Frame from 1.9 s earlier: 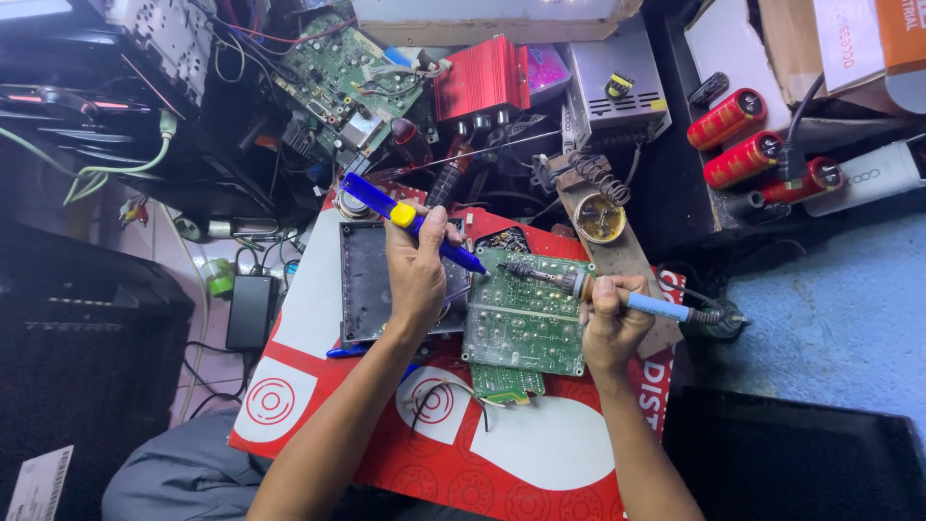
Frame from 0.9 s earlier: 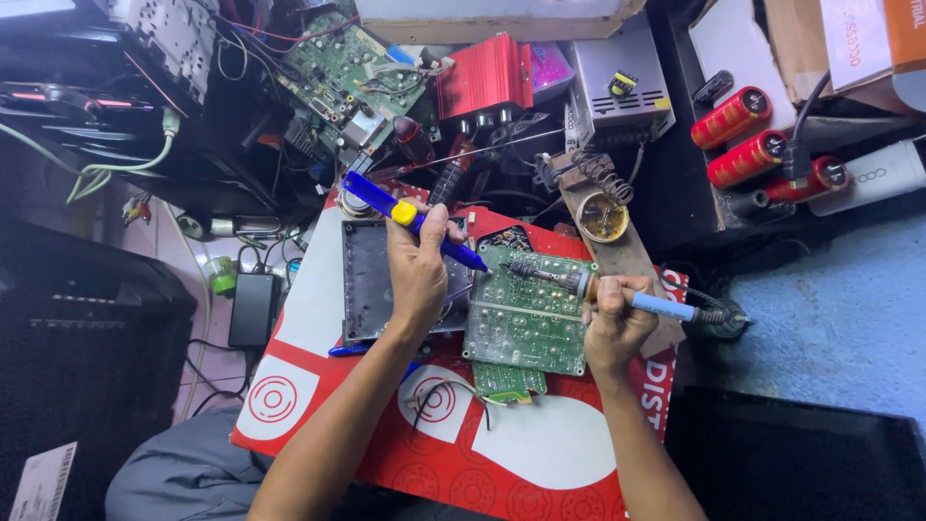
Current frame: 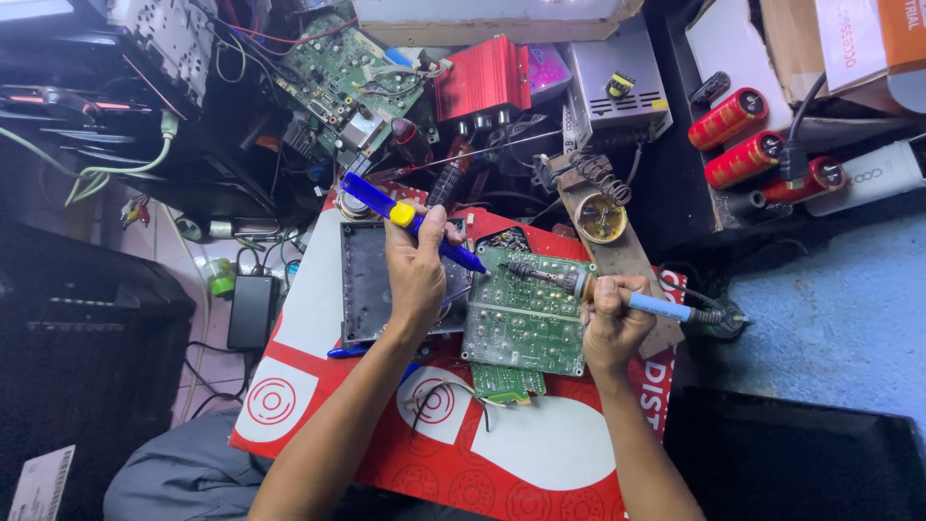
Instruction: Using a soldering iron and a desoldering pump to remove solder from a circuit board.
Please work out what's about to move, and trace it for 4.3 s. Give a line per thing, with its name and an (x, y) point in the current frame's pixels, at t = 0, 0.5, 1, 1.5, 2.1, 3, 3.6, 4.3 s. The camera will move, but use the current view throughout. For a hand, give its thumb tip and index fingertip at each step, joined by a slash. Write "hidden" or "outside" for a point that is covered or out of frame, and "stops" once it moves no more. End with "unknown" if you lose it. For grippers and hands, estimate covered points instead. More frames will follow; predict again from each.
blue desoldering pump with yellow button: (414, 223) (412, 222) (412, 222) (410, 222) (409, 221) (386, 213) (392, 215) (394, 216)
left hand: (437, 210)/(427, 210) (434, 207)/(426, 208) (432, 209)/(424, 209) (433, 209)/(423, 207) (432, 207)/(422, 207) (403, 196)/(398, 198) (411, 198)/(404, 200) (414, 199)/(407, 201)

